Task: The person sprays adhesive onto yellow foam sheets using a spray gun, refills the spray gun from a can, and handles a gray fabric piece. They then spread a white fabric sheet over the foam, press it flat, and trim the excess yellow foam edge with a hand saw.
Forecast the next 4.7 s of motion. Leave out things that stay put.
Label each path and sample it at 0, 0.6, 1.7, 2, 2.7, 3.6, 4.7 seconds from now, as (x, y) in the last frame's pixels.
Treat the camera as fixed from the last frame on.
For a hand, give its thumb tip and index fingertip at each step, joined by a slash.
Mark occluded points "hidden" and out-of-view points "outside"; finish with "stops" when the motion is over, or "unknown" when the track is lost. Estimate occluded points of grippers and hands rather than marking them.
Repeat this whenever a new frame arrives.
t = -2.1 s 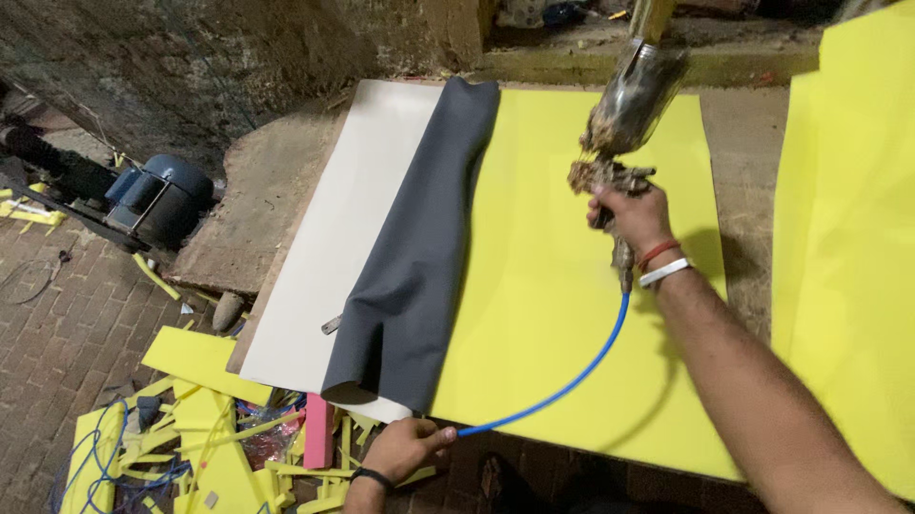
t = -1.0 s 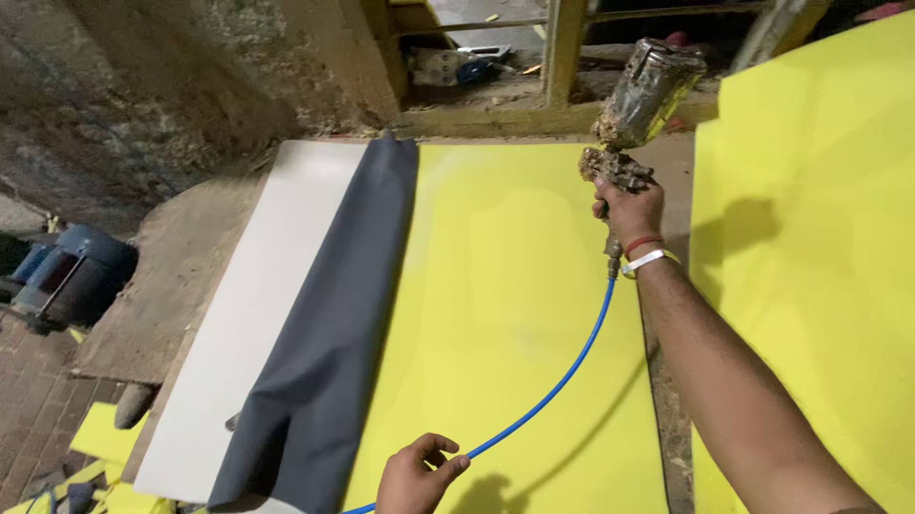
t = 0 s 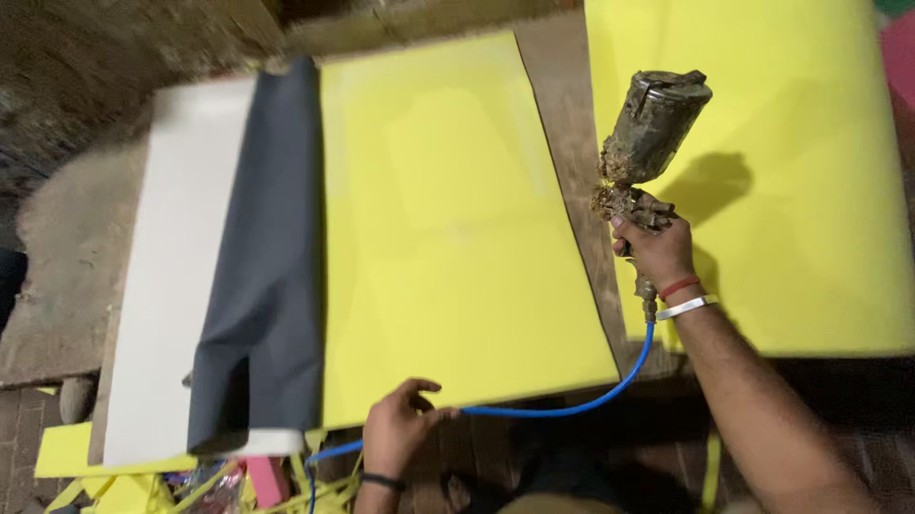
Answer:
metal spray gun: (638, 174) (606, 420) (539, 258) (598, 154) (608, 403) (735, 305) outside
blue air hose: (532, 413) outside (477, 439) (480, 402) (501, 500) (519, 471) (737, 406)
left hand: (456, 413)/(433, 392) outside/(385, 499) (404, 442)/(380, 419) (418, 424)/(396, 405) (451, 489)/(435, 442) (454, 474)/(438, 437) (757, 451)/(730, 428)
right hand: (616, 220)/(620, 218) (594, 427)/(598, 421) (540, 286)/(546, 289) (576, 197)/(582, 195) (608, 414)/(611, 404) (659, 307)/(658, 308) (893, 251)/(887, 254)

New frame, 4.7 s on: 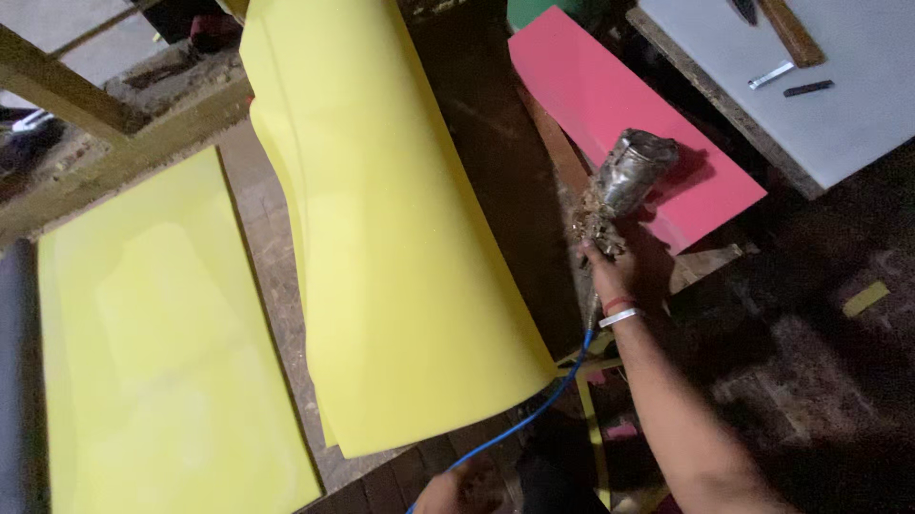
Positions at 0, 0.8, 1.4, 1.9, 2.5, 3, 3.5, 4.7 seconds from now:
metal spray gun: (612, 203) (542, 304) hidden hidden hidden hidden hidden hidden
blue air hose: (529, 418) (460, 423) outside stops
gray fabric sheet with white backing: (17, 371) (17, 371) (17, 371) (60, 421) (96, 439) (151, 428) (93, 441) (154, 420)
left hand: (497, 486)/(486, 463) (391, 509)/(378, 479) outside outside outside (123, 507)/outside outside outside
right hand: (585, 240)/(584, 243) (370, 388)/(366, 365) outside outside outside outside outside (329, 441)/(331, 429)

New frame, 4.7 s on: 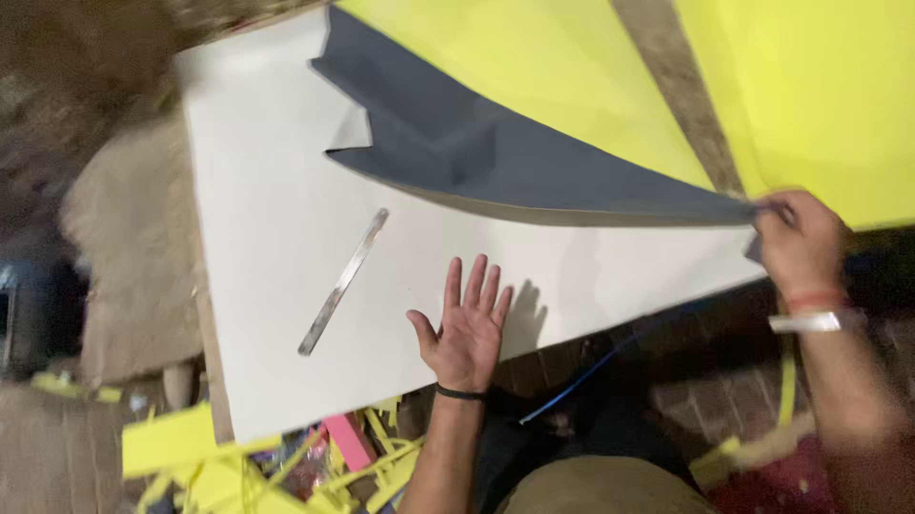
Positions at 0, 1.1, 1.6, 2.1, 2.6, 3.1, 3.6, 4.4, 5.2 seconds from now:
gray fabric sheet with white backing: (422, 214) (422, 212) (429, 222) (427, 227) (427, 227) (430, 201) (430, 201) (409, 201) (454, 144)
left hand: (405, 311)/(461, 258) (489, 295)/(468, 274) (582, 245)/(522, 206) (706, 230)/(664, 215) (652, 272)/(629, 242) (543, 313)/(533, 299) (492, 321)/(478, 308) (364, 95)/(360, 114) outside
right hand: (760, 218)/(762, 206) (749, 215)/(757, 207) (748, 238)/(758, 231) (730, 252)/(737, 248) (718, 254)/(736, 250) (516, 330)/(490, 290) (589, 226)/(616, 223) (418, 281)/(419, 241) (563, 133)/(577, 96)

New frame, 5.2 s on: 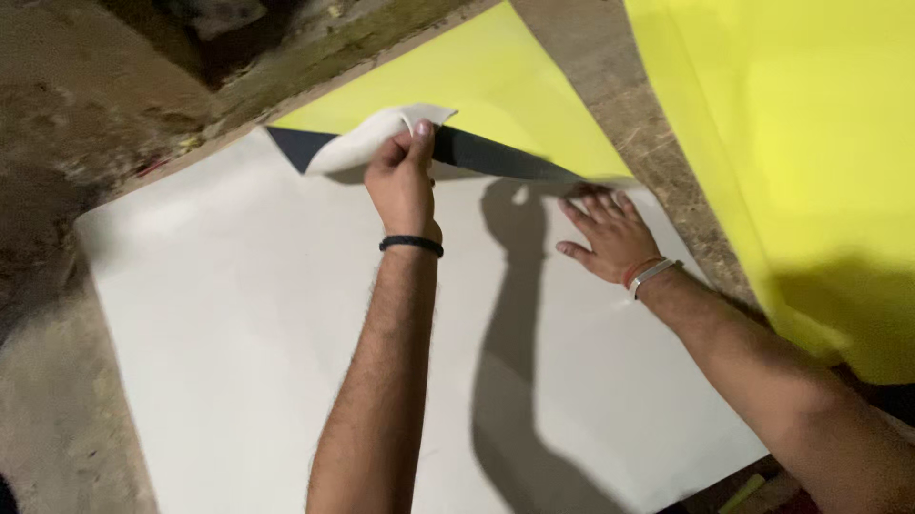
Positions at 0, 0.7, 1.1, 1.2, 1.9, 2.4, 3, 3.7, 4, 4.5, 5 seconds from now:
gray fabric sheet with white backing: (443, 328) (411, 297) (399, 289) (401, 283) (370, 241) (394, 240) stops
left hand: (424, 122)/(432, 142) (493, 227)/(486, 230) (432, 266)/(433, 220) (434, 249)/(445, 223) (465, 81)/(464, 67) (416, 109)/(380, 82) (402, 106)/(358, 79) (330, 104)/(297, 85) (297, 171)/(263, 151) (285, 183)/(252, 166) (321, 221)/(296, 202)
right hand: (556, 244)/(565, 196) (465, 258)/(458, 225) (460, 247)/(450, 212) (461, 247)/(450, 211) (401, 159)/(383, 120) (454, 89)/(441, 51) (458, 60)/(474, 9) (366, 147)/(339, 111) (333, 147)/(325, 109) (356, 167)/(339, 126) (467, 129)/(485, 78)

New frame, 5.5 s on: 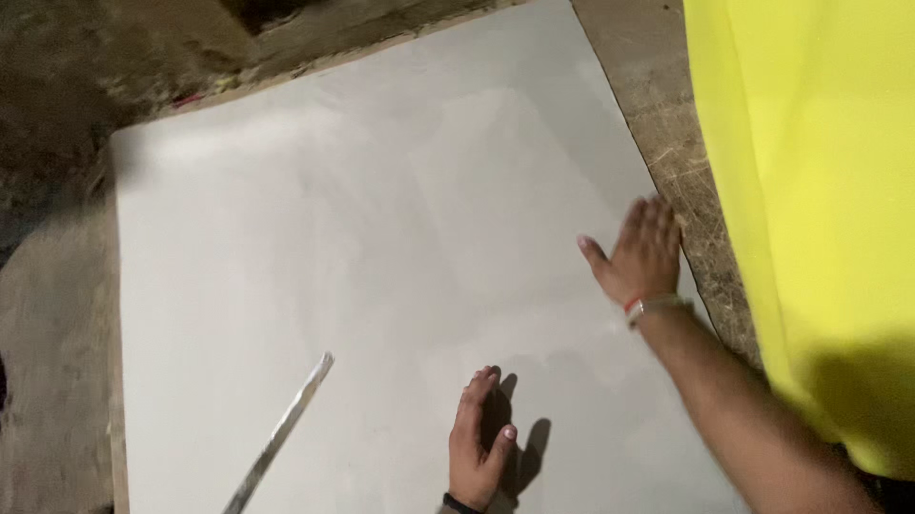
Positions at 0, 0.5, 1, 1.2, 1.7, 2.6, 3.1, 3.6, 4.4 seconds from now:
left hand: (511, 420)/(491, 370) outside outside outside outside/(412, 511) outside outside outside outside
right hand: (581, 246)/(639, 203) (591, 405)/(635, 357) outside/(325, 493) outside/(378, 459) (648, 410)/(698, 375) outside outside outside outside

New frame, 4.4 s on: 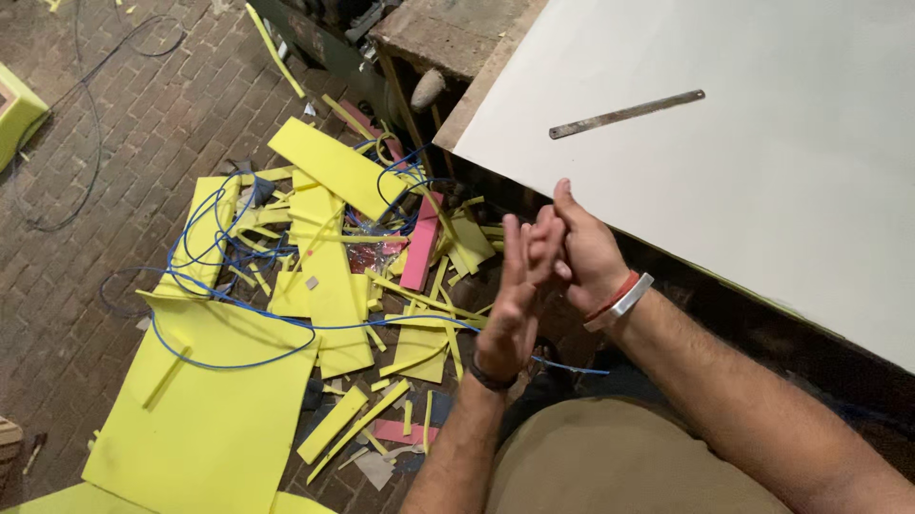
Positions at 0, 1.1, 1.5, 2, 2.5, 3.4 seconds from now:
thin metal saw blade: (626, 114) (626, 114) (626, 114) (626, 114) (626, 114) (602, 148)
left hand: (489, 306)/(508, 217) (670, 304)/(653, 197) (716, 284)/(695, 189) (723, 264)/(720, 164) (611, 134)/(624, 116) (541, 155)/(539, 148)
right hand: (568, 178)/(532, 225) (622, 324)/(587, 317) (650, 298)/(630, 315) (668, 221)/(652, 249) (616, 133)/(593, 125) (653, 229)/(648, 230)

